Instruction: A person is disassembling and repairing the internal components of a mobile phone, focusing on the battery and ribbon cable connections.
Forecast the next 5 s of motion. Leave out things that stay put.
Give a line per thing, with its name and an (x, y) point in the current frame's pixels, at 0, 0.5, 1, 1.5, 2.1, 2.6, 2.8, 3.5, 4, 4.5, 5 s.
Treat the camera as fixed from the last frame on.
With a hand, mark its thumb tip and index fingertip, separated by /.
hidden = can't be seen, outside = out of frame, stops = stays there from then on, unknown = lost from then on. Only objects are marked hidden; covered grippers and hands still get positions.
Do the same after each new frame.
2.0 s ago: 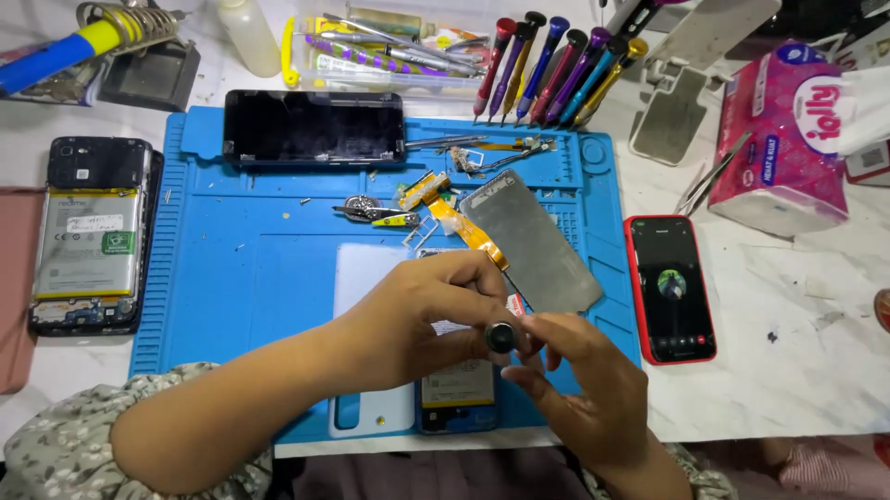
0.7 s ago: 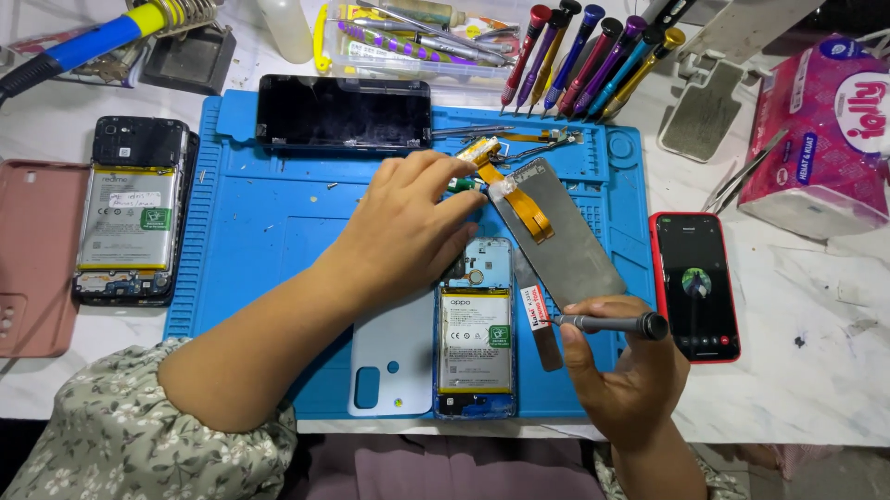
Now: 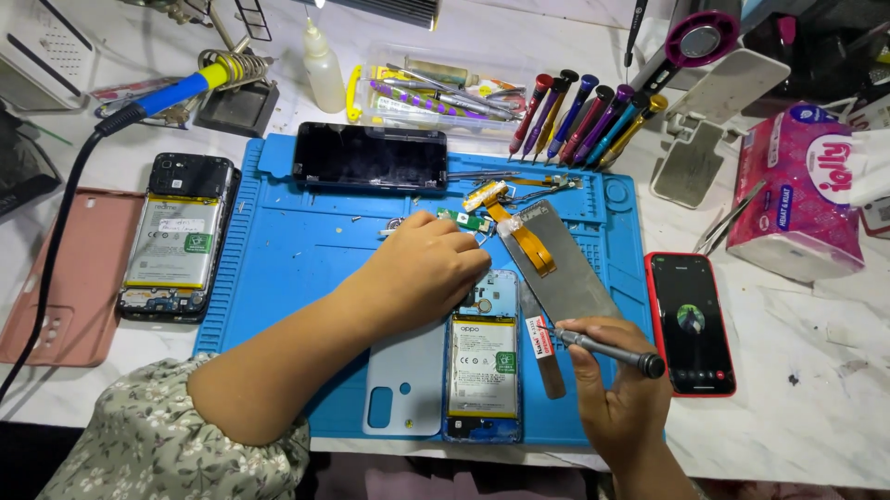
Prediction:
gray precision screwdriver with black cap: (609, 350) (605, 329) (551, 330) (531, 300) (518, 298) (516, 293) (515, 297) (497, 311) (504, 316) stops
left hand: (480, 276)/(471, 275) (481, 275)/(470, 282) (477, 282)/(461, 295) (523, 317)/(532, 290) (517, 311)/(525, 288) (518, 307)/(516, 284) (527, 307)/(517, 294) (497, 318)/(512, 315) (496, 319)/(519, 328) (512, 333)/(518, 319) (523, 342)/(522, 321)
right hand: (577, 351)/(593, 329) (572, 342)/(655, 324) (527, 349)/(581, 319) (516, 328)/(559, 301) (509, 332)/(537, 300) (503, 326)/(522, 295) (509, 326)/(521, 298) (498, 335)/(511, 314) (505, 338)/(508, 319) (496, 334)/(521, 315) (493, 331)/(515, 322)

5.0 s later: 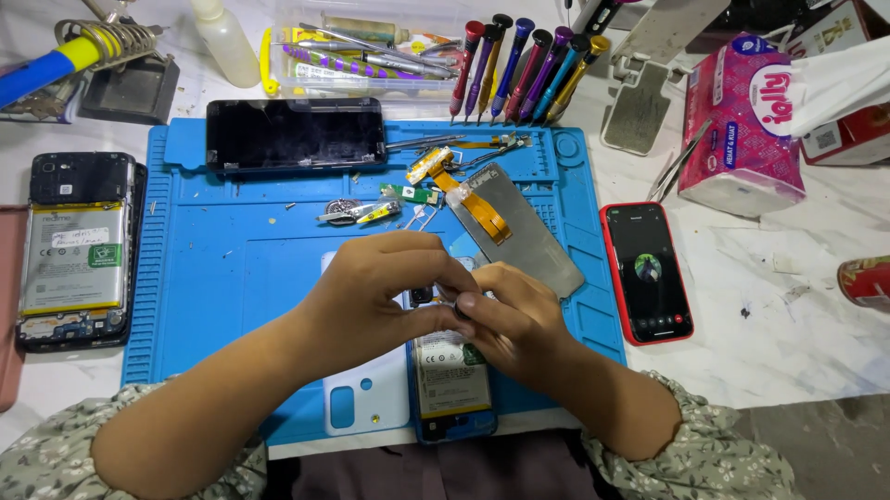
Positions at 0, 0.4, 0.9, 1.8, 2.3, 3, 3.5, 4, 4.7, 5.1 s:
gray precision screwdriver with black cap: (456, 301) (454, 302) (458, 296) (464, 285) (462, 290) (456, 306) (451, 313) (449, 300) hidden hidden
left hand: (476, 323)/(472, 301) (471, 320)/(470, 289) (458, 305)/(479, 295) (467, 298)/(488, 266) (464, 305)/(488, 264) (471, 318)/(484, 282) (475, 338)/(475, 300) (471, 317)/(482, 278) (453, 325)/(484, 301) (477, 351)/(493, 316)
right hand: (448, 312)/(466, 302) (445, 318)/(463, 298) (435, 343)/(457, 307) (468, 303)/(480, 292) (464, 311)/(474, 292) (451, 320)/(466, 313) (445, 332)/(460, 311) (453, 318)/(463, 309) (453, 322)/(460, 314) (443, 344)/(443, 327)

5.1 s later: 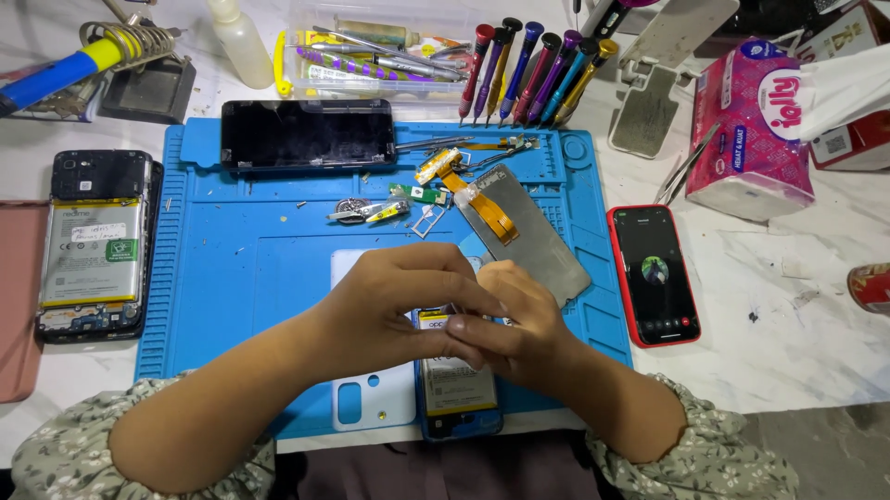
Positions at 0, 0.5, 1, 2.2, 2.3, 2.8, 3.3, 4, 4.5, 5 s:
gray precision screwdriver with black cap: hidden (489, 304) (490, 302) (652, 203) (619, 215) (606, 209) (574, 238) (516, 290) (693, 302) (715, 313)
left hand: (484, 347)/(501, 312) (445, 316)/(457, 285) (447, 307)/(440, 299) (393, 278)/(388, 283) (389, 289)/(397, 274) (398, 281)/(400, 272) (406, 281)/(399, 277) (414, 274)/(414, 272) (421, 277)/(405, 280) (422, 273)/(402, 272)
right hand: (450, 340)/(451, 323) (480, 316)/(517, 298) (472, 310)/(510, 286) (629, 202)/(670, 179) (610, 216)/(638, 188) (593, 220)/(612, 190) (588, 215)/(593, 195) (497, 296)/(520, 257) (695, 326)/(701, 267) (708, 333)/(730, 278)

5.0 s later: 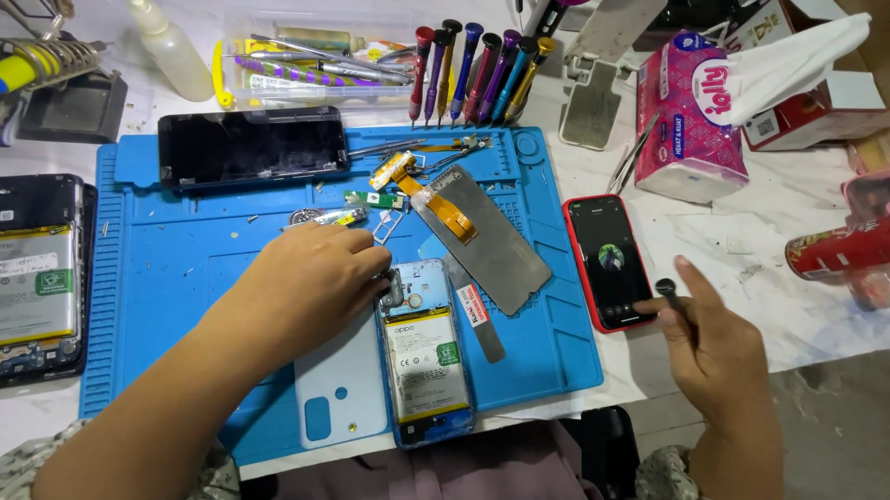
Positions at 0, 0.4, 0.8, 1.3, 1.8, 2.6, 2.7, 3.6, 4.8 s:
gray precision screwdriver with black cap: (670, 296) (608, 341) (447, 282) (446, 287) (430, 296) (427, 298) (429, 296) (415, 303) (405, 309)
left hand: (386, 281)/(366, 281) (389, 277)/(374, 276) (382, 251)/(403, 233) (423, 299)/(441, 277) (429, 307)/(424, 288) (428, 308)/(429, 288) (430, 306)/(431, 287) (419, 318)/(418, 290) (423, 333)/(431, 278)
right hand: (666, 315)/(681, 261) (607, 339)/(594, 325) (442, 298)/(438, 267) (443, 306)/(477, 269) (427, 314)/(450, 280) (411, 317)/(444, 287) (410, 317)/(444, 285) (410, 319)/(426, 294) (393, 334)/(415, 312)

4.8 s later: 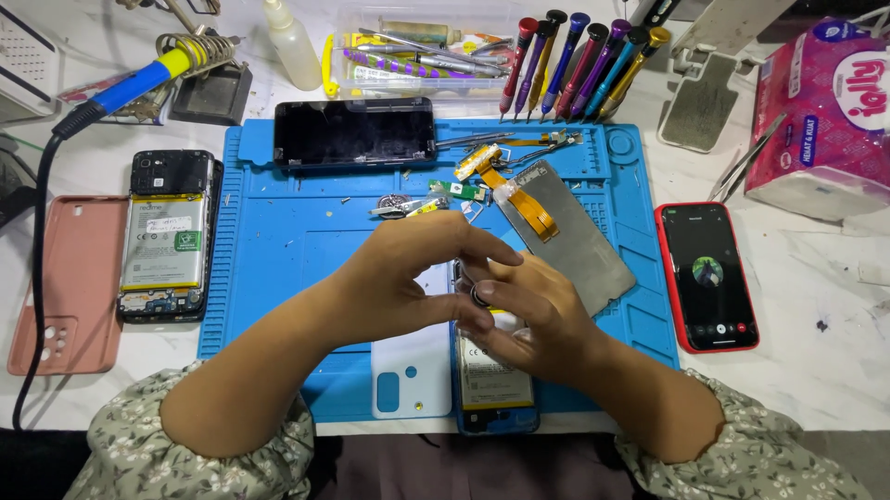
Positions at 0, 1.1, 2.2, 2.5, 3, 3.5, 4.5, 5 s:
gray precision screwdriver with black cap: (478, 293) (490, 285) (520, 256) (510, 256) (500, 263) stops
left hand: (494, 319)/(508, 265) (486, 292)/(513, 249) (436, 310)/(433, 303) (430, 291)/(439, 278) (496, 269)/(496, 250) (498, 265)/(500, 253) (504, 272)/(500, 257) (492, 260)/(509, 256)
right hand: (462, 318)/(489, 297) (472, 317)/(492, 299) (497, 274)/(542, 229) (489, 272)/(520, 230) (483, 276)/(510, 247) (498, 271)/(502, 233) (489, 273)/(492, 237) (495, 271)/(500, 233)

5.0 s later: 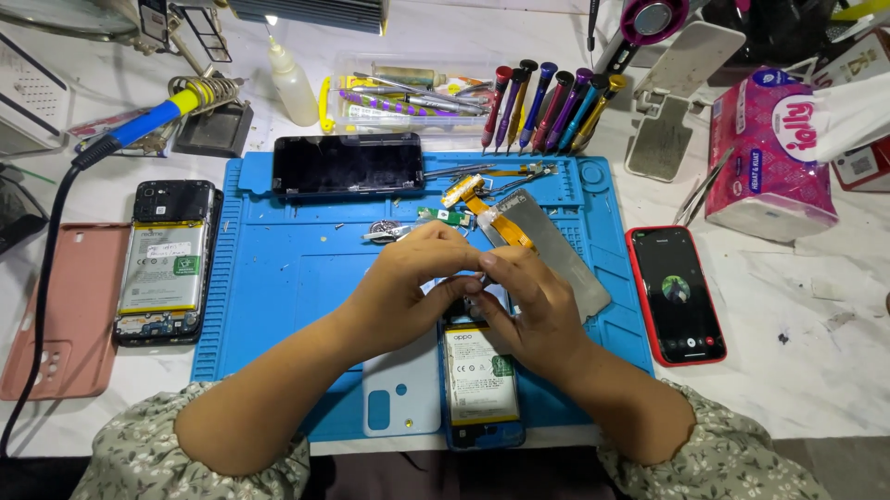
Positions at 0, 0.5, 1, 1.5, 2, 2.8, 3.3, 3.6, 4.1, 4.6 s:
gray precision screwdriver with black cap: (481, 278) (483, 279) (485, 280) (487, 281) (482, 274) (504, 276) (505, 275) (506, 275) stops
left hand: (475, 277)/(490, 273) (482, 279)/(488, 280) (477, 277)/(486, 280) (490, 291)/(484, 279) (495, 302)/(476, 272) (462, 299)/(460, 284) (463, 297)/(458, 291) (464, 297)/(460, 291) (461, 296)/(460, 289) (459, 291)/(455, 286)
right hand: (479, 289)/(482, 253) (471, 291)/(478, 252) (472, 295)/(478, 252) (477, 294)/(479, 256) (479, 297)/(484, 258) (481, 294)/(525, 248) (482, 290)/(531, 244) (483, 292)/(531, 245) (483, 291)/(535, 246) (487, 290)/(548, 244)

